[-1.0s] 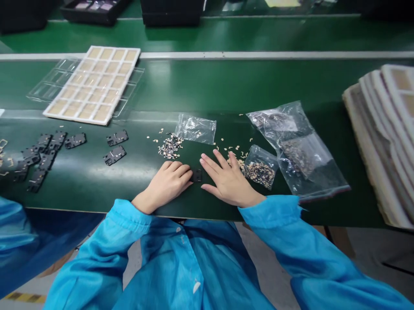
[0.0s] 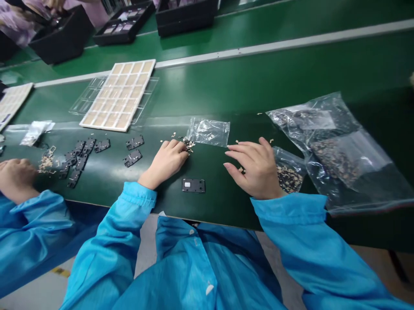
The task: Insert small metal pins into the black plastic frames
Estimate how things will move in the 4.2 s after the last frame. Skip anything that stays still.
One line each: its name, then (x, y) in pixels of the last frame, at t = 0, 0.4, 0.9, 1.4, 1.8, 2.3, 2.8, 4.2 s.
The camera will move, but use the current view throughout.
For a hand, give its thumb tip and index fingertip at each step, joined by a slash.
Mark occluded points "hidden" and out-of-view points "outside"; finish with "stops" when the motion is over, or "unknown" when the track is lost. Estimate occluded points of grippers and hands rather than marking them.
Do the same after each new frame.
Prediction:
small metal pin: hidden hidden (173, 140) (186, 149) (188, 149) (188, 153) (192, 155) (237, 155)
left hand: (186, 156)/(183, 159) (180, 148)/(180, 151) (173, 140)/(173, 144) (187, 148)/(184, 155) (187, 148)/(185, 154) (188, 154)/(188, 158) (190, 156)/(189, 155) (233, 160)/(236, 161)
right hand: (225, 161)/(222, 154) (216, 163)/(213, 155) (179, 156)/(180, 143) (182, 154)/(181, 157) (190, 152)/(189, 156) (191, 154)/(189, 156) (193, 155)/(188, 157) (244, 155)/(241, 159)

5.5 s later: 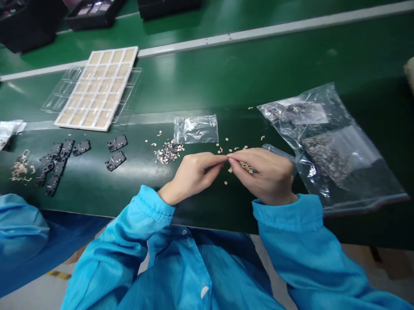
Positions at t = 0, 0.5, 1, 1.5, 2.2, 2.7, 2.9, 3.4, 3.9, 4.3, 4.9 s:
black plastic frame: (181, 189) (181, 189) (181, 189) (181, 189) (175, 190) (191, 179) (212, 155) (217, 164) (216, 166) stops
small metal pin: (228, 158) (227, 158) (229, 160) (196, 138) (175, 127) (188, 140) (195, 152) (208, 164) stops
left hand: (221, 164)/(233, 162) (222, 163)/(231, 160) (224, 166)/(232, 165) (190, 145)/(197, 143) (175, 132)/(177, 129) (185, 144)/(189, 145) (192, 154)/(194, 156) (206, 165)/(205, 169) (210, 168)/(203, 171) stops
right hand: (231, 157)/(223, 164) (231, 157)/(225, 161) (232, 157)/(227, 165) (252, 149)/(244, 150) (186, 194)/(183, 185) (194, 178)/(186, 176) (216, 156)/(218, 145) (217, 153)/(214, 148) (217, 155)/(209, 153) (215, 157)/(208, 154) (206, 163)/(204, 155)

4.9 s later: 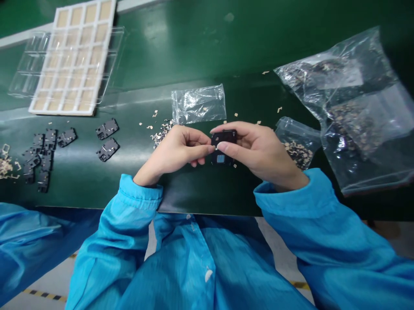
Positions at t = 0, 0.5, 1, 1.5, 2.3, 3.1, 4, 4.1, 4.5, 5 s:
black plastic frame: (224, 147) (221, 147) (223, 147) (226, 143) (222, 136) (218, 140) hidden hidden (222, 135) (217, 135)
small metal pin: (216, 147) hidden hidden hidden (231, 142) (234, 148) (237, 157) stops
left hand: (216, 151)/(211, 156) (216, 149)/(213, 154) (216, 145)/(214, 155) (216, 138)/(210, 149) (219, 141)/(211, 138) (212, 145)/(223, 145) (214, 174)/(224, 163) (215, 174)/(224, 164) (216, 174)/(223, 165) (217, 172)/(223, 163)
right hand: (214, 145)/(211, 135) (210, 151)/(217, 147) (209, 150)/(221, 150) (213, 146)/(216, 140) (238, 136)/(217, 138) (229, 157)/(219, 125) (236, 171)/(227, 133) (235, 172)/(227, 133) (235, 173)/(227, 135) (230, 169)/(225, 135)

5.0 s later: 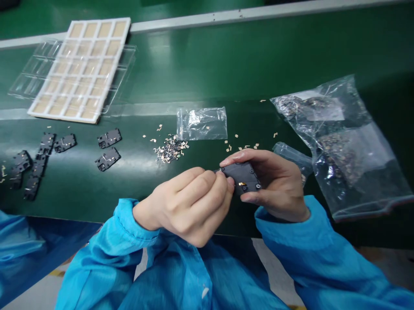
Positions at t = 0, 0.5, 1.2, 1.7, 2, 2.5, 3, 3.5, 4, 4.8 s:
black plastic frame: (241, 177) (237, 175) (239, 170) (231, 169) (228, 170) (229, 169) (230, 167) (231, 168) (228, 167) (171, 157)
small metal pin: (243, 184) (239, 181) (252, 174) hidden hidden hidden (240, 168) hidden hidden hidden
left hand: (224, 196)/(229, 187) (226, 194)/(228, 185) (235, 191)/(230, 159) (241, 178)/(224, 180) (234, 171)/(223, 185) (227, 170)/(219, 184) (235, 165)/(226, 182) (234, 176)/(232, 183) (233, 175)/(227, 182) (165, 170)/(162, 161)
right hand: (238, 196)/(233, 162) (234, 193)/(232, 160) (246, 181)/(239, 152) (221, 178)/(225, 181) (221, 176)/(225, 182) (222, 171)/(225, 177) (230, 172)/(231, 185) (224, 171)/(231, 183) (227, 168)/(229, 184) (222, 169)/(216, 172)

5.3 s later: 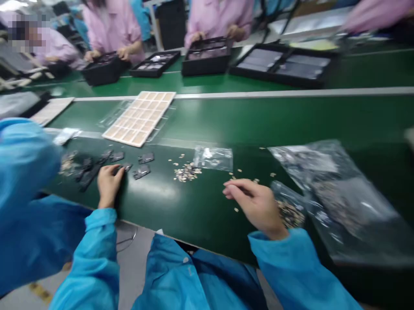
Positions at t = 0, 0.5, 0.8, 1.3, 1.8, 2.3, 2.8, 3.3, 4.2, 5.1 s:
black plastic frame: hidden outside outside outside (322, 198) (216, 214) stops
small metal pin: hidden hidden hidden hidden hidden hidden hidden hidden (197, 163) (211, 175)
right hand: (224, 184)/(220, 186) outside outside outside (296, 208)/(290, 196) (211, 189)/(212, 176) (206, 175)/(210, 162) (206, 175)/(207, 165) (203, 175)/(201, 164) (212, 177)/(203, 179)

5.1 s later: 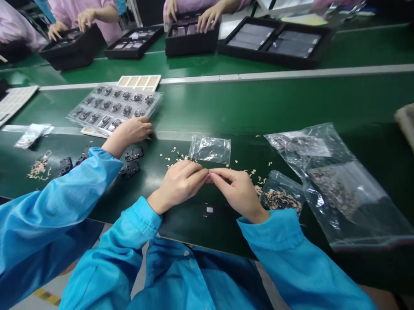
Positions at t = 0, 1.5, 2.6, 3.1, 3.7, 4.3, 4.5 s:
small metal pin: (209, 171) hidden (225, 169) (227, 167) (227, 170) stops
left hand: (211, 177)/(206, 175) (224, 174)/(224, 171) (226, 177)/(227, 177) (223, 171)/(230, 169) (226, 174)/(232, 170) stops

